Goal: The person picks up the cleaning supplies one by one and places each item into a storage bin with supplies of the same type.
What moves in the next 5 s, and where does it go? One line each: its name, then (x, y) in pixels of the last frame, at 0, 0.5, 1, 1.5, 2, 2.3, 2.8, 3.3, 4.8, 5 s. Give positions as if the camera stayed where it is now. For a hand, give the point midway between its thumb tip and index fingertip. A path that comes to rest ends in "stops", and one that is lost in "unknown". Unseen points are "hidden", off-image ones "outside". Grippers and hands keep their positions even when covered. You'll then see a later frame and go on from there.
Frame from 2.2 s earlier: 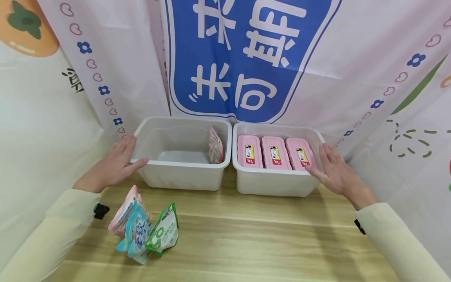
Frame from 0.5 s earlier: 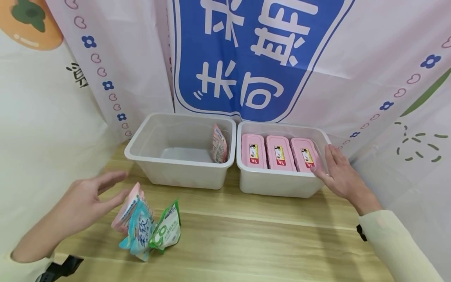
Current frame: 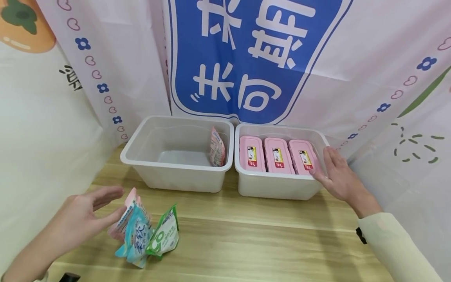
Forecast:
pink detergent pouch: (127, 213) (127, 213) (126, 212) (129, 209) (131, 207) (130, 202) (124, 197) (119, 182) (107, 131) (110, 126)
left hand: (121, 201) (121, 212) (121, 218) (120, 213) (120, 208) (117, 200) (110, 189) (100, 170) (86, 111) (91, 107)

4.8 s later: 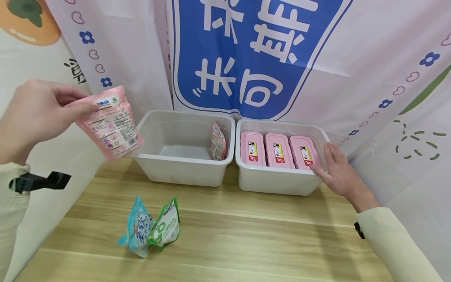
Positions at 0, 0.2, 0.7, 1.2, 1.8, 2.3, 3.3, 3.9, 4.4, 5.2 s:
pink detergent pouch: (111, 124) (114, 119) (125, 120) (137, 118) (147, 126) (152, 134) (162, 144) stops
left hand: (90, 103) (95, 100) (109, 99) (123, 99) (133, 111) (141, 122) (152, 139) (153, 143) (152, 144) (148, 143)

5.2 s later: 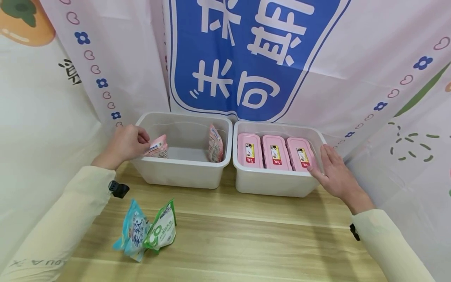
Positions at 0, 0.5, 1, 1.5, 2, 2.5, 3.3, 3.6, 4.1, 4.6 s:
light blue detergent pouch: (135, 231) (135, 231) (135, 231) (135, 231) (135, 231) (135, 230) (129, 225) (122, 217) (118, 193) (108, 166)
left hand: (144, 145) (134, 146) (129, 161) (125, 188) (124, 207) (124, 218) (114, 217) (106, 210) (102, 180) (88, 148)

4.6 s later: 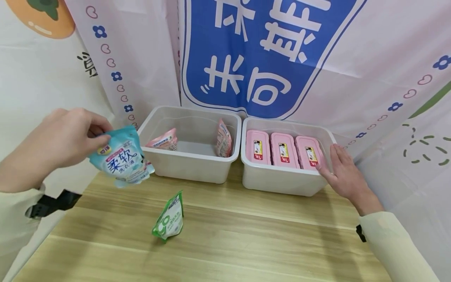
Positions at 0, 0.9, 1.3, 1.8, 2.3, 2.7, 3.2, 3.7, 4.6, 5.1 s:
light blue detergent pouch: (122, 157) (127, 112) (139, 106) (151, 97) (161, 102) (166, 110) (170, 118) (175, 125) (179, 131) (180, 131)
left hand: (104, 138) (111, 88) (125, 82) (140, 73) (152, 81) (157, 89) (162, 100) (167, 110) (169, 118) (169, 119)

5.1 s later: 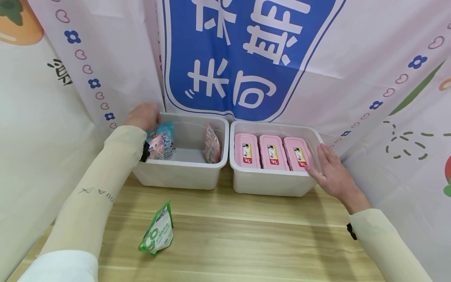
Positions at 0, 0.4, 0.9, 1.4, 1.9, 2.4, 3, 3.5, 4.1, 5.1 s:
light blue detergent pouch: (164, 138) (149, 145) stops
green and white detergent pouch: (158, 231) (158, 231) (158, 231) (158, 231) (158, 231) (158, 231) (158, 231) (157, 230) (155, 229) (149, 219)
left hand: (153, 126) (150, 125) (141, 125) (134, 137) (135, 164) (140, 199) (143, 223) (142, 228) (136, 227) (129, 210)

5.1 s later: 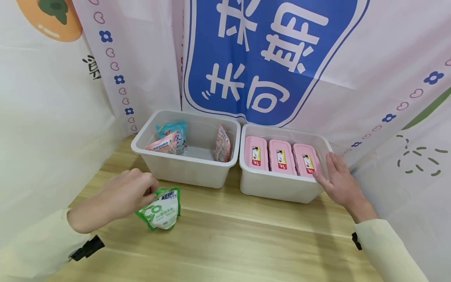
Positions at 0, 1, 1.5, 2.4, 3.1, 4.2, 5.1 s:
green and white detergent pouch: (161, 209) (163, 181) (169, 165) (182, 132) (189, 124) (195, 137) (197, 145)
left hand: (146, 197) (154, 169) (160, 147) (173, 111) (181, 103) (188, 119) (189, 131)

